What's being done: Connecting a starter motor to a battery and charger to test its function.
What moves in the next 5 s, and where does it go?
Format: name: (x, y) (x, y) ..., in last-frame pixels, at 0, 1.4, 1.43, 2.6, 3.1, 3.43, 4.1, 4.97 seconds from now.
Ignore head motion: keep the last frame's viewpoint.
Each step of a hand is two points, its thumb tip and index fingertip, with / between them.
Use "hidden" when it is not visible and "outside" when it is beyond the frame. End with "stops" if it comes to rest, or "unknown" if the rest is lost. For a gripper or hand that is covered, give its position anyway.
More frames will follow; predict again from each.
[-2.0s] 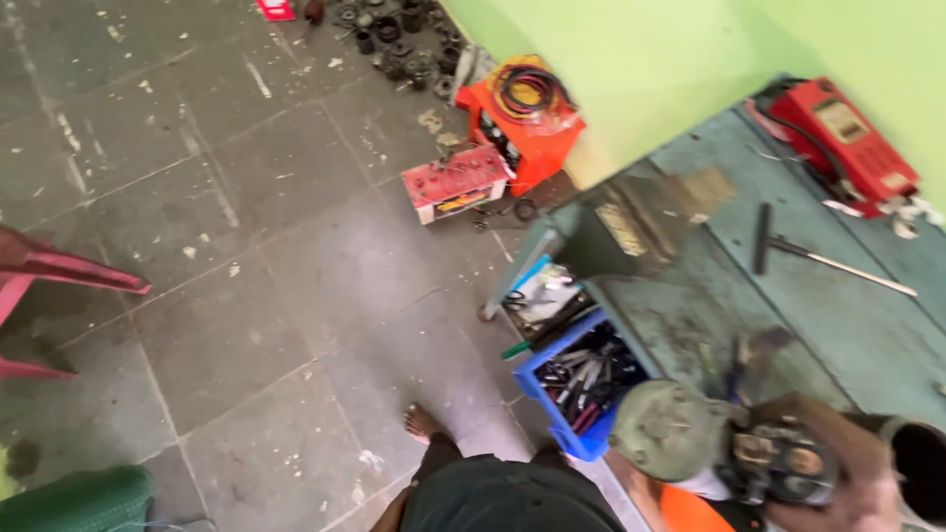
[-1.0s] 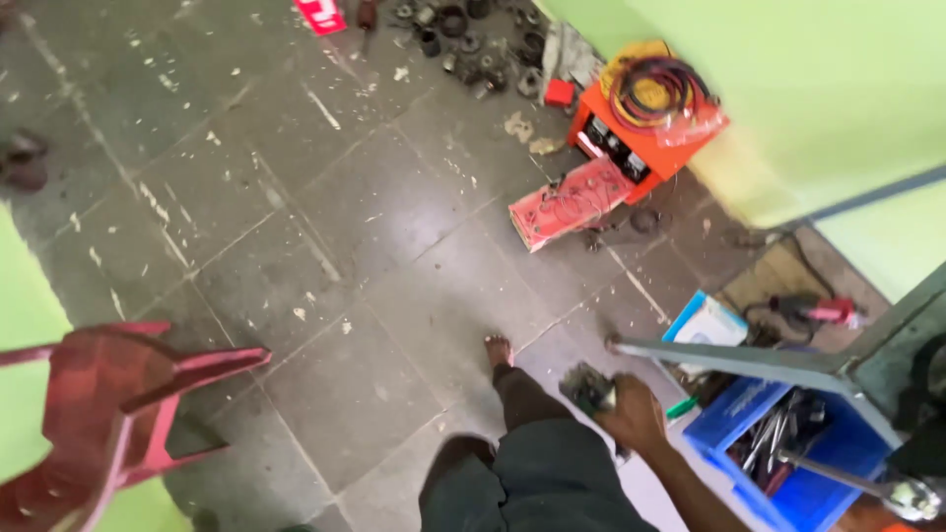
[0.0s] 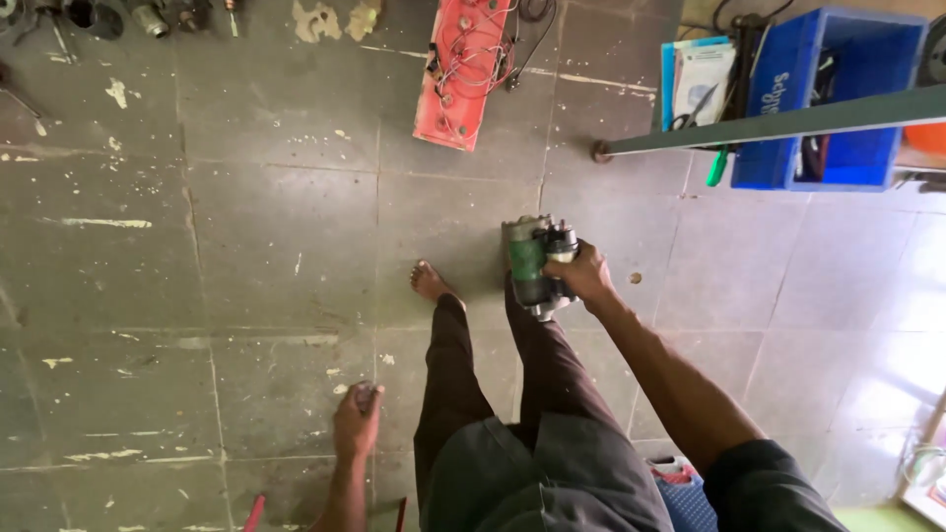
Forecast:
green and silver starter motor: (537, 265) (467, 196) (468, 196) (484, 181) stops
short black cable: hidden hidden hidden hidden outside outside (581, 82) (568, 94)
left hand: (380, 390)/(370, 386) (444, 236)/(432, 216) (443, 226)/(431, 205) (447, 107)/(437, 113) (450, 116)/(442, 125) (446, 111)/(439, 123) (448, 106)/(439, 118) (447, 101)/(438, 113)
right hand: (547, 269)/(556, 255) (480, 225)/(471, 215) (480, 224)/(471, 213) (517, 148)/(519, 133) outside outside (594, 98)/(589, 90) outside

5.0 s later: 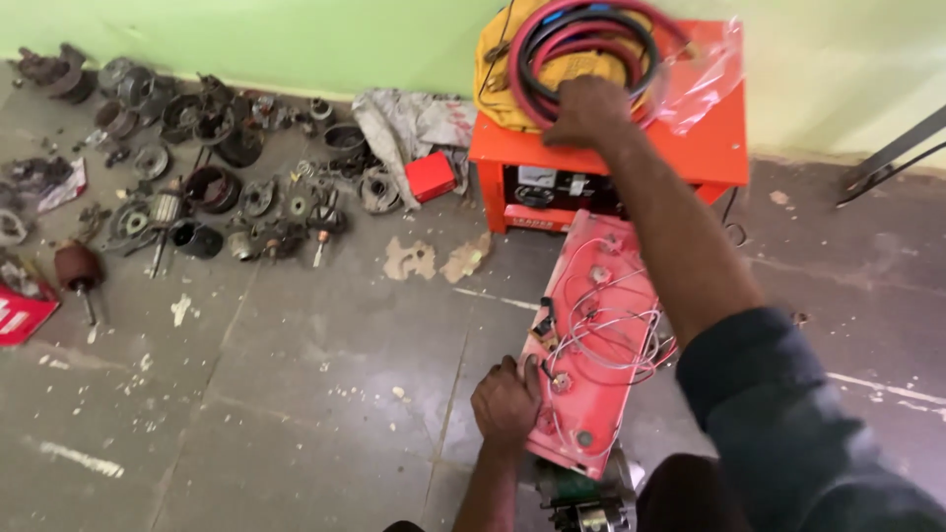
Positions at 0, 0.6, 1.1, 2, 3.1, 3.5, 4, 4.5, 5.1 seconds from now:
long red battery cable: (584, 62) (583, 51) (820, 98) outside outside outside outside outside outside
long black battery cable: (588, 49) (564, 28) (789, 77) outside outside outside outside outside outside
thin red and white wires with clips: (603, 334) (603, 334) (603, 334) (603, 334) (825, 384) (864, 402) stops
left hand: (531, 357)/(516, 373) (529, 351)/(513, 368) (535, 354)/(518, 371) (527, 312)/(515, 305) (801, 398)/(770, 369) outside outside outside outside
right hand: (548, 142)/(568, 98) (585, 59)/(606, 36) outside outside outside outside outside outside outside

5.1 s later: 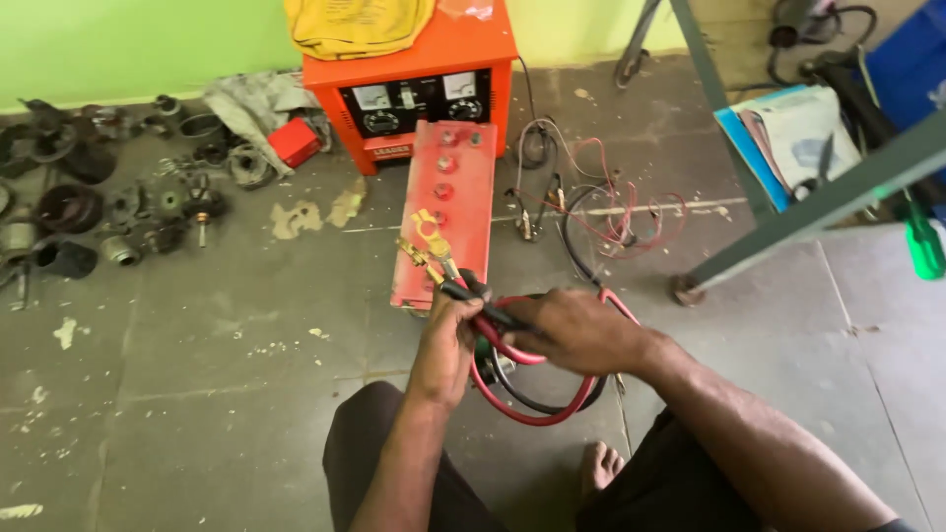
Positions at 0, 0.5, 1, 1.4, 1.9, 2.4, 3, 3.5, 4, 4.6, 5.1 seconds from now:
long red battery cable: (535, 392) (521, 386) (513, 382) (517, 393) (493, 372) (506, 367) (510, 379) (515, 387) (514, 387) (514, 390) (509, 395)
long black battery cable: (547, 369) (563, 300) (563, 291) (594, 266) (611, 253) (587, 256) (583, 253) (578, 223) (566, 222) (564, 226) (569, 234)
left hand: (472, 302)/(471, 285) (416, 295)/(427, 278) (464, 294)/(476, 310) (474, 235)/(488, 257) (442, 169)/(441, 180) (451, 158)/(446, 173) (454, 174)/(441, 176) (455, 195)/(452, 185) (454, 192)/(452, 187) (453, 195)/(450, 191) (452, 193)/(450, 181)
right hand: (508, 343)/(516, 329) (550, 163)/(528, 190) (567, 142)/(562, 147) (554, 143)/(556, 143) (539, 170)/(548, 168) (557, 175)/(555, 167) (515, 196)/(521, 147) (487, 179)/(483, 135) (481, 178)/(475, 139) (479, 180)/(472, 138) (489, 191)/(475, 153)

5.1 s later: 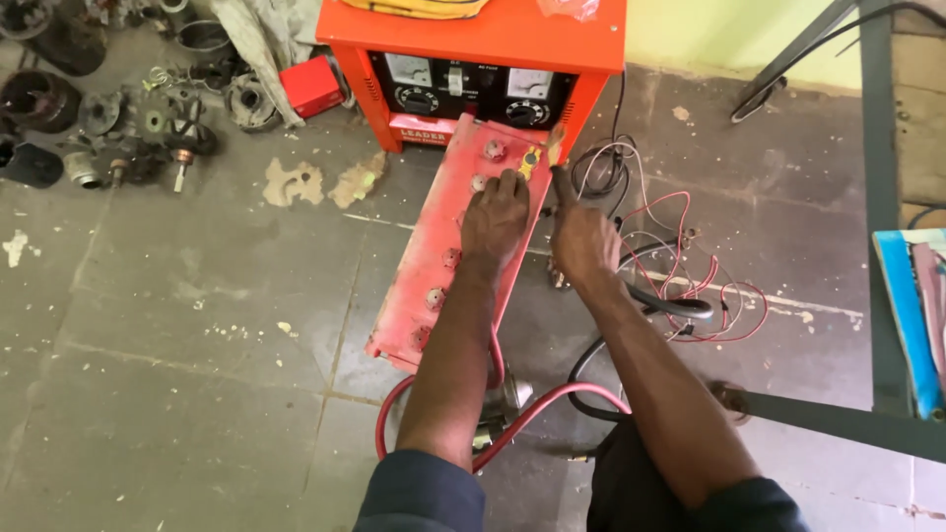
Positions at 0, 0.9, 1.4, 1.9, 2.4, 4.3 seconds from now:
long red battery cable: (510, 429) (400, 444) (400, 444) (400, 444) (474, 516) outside
long black battery cable: (643, 303) (641, 389) (653, 417) (650, 418) outside outside
left hand: (515, 201)/(516, 185) (547, 336)/(535, 275) (380, 430)/(355, 407) (469, 479)/(438, 432) outside/(475, 531) (581, 436)/(570, 420)
right hand: (561, 216)/(559, 163) (719, 361)/(701, 363) (571, 392)/(567, 396) (651, 437)/(668, 424) outside unknown

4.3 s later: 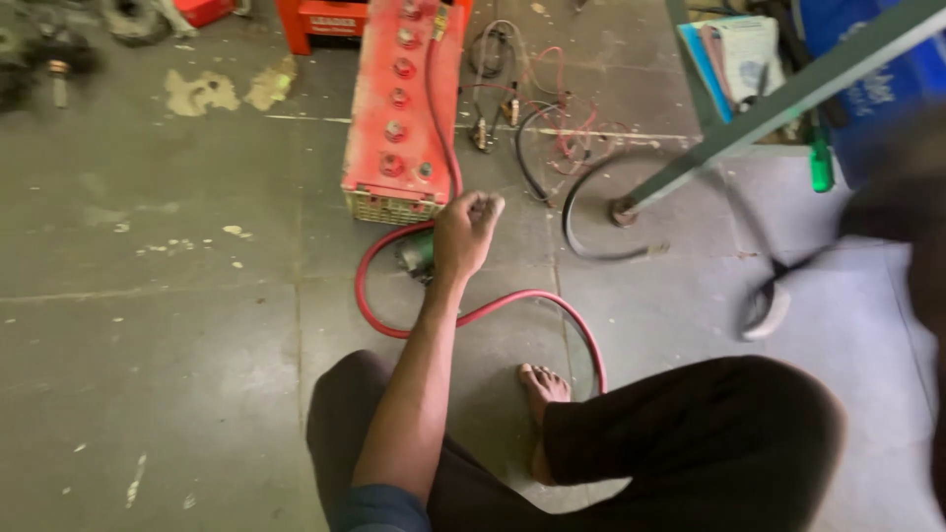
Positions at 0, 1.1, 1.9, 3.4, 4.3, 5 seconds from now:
long black battery cable: (724, 199) (527, 286) (521, 277) (530, 276) (551, 236) (540, 312)
left hand: (503, 198)/(491, 205) (402, 190)/(415, 222) (404, 185)/(420, 216) (405, 184)/(420, 216) (395, 195)/(408, 232) (404, 188)/(414, 216)
right hand: (891, 121)/(908, 87) (469, 324)/(485, 347) (577, 283)/(578, 292) (491, 260)/(502, 245) (654, 158)/(663, 156) (523, 261)/(518, 257)

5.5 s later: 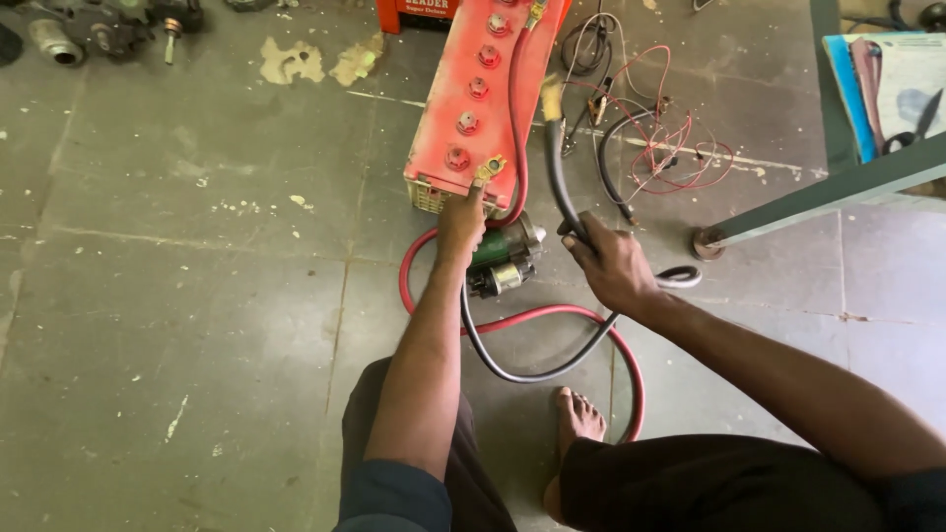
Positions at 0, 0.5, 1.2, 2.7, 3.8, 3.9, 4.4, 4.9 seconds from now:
long black battery cable: (599, 328) (598, 329) (571, 299) (562, 296) (578, 290) (578, 293) (588, 295) (596, 293)
left hand: (480, 175)/(478, 221) (477, 196)/(477, 191) (455, 179)/(455, 222) (461, 184)/(460, 225) (458, 179)/(455, 228) (460, 178)/(456, 228) (469, 189)/(454, 213) (469, 209)/(466, 194)
right hand: (569, 244)/(572, 233) (517, 256)/(525, 251) (528, 206)/(535, 198) (518, 234)/(535, 232) (697, 243)/(698, 247) (711, 262)/(710, 269) (615, 349)/(612, 368) (584, 328)/(598, 355)

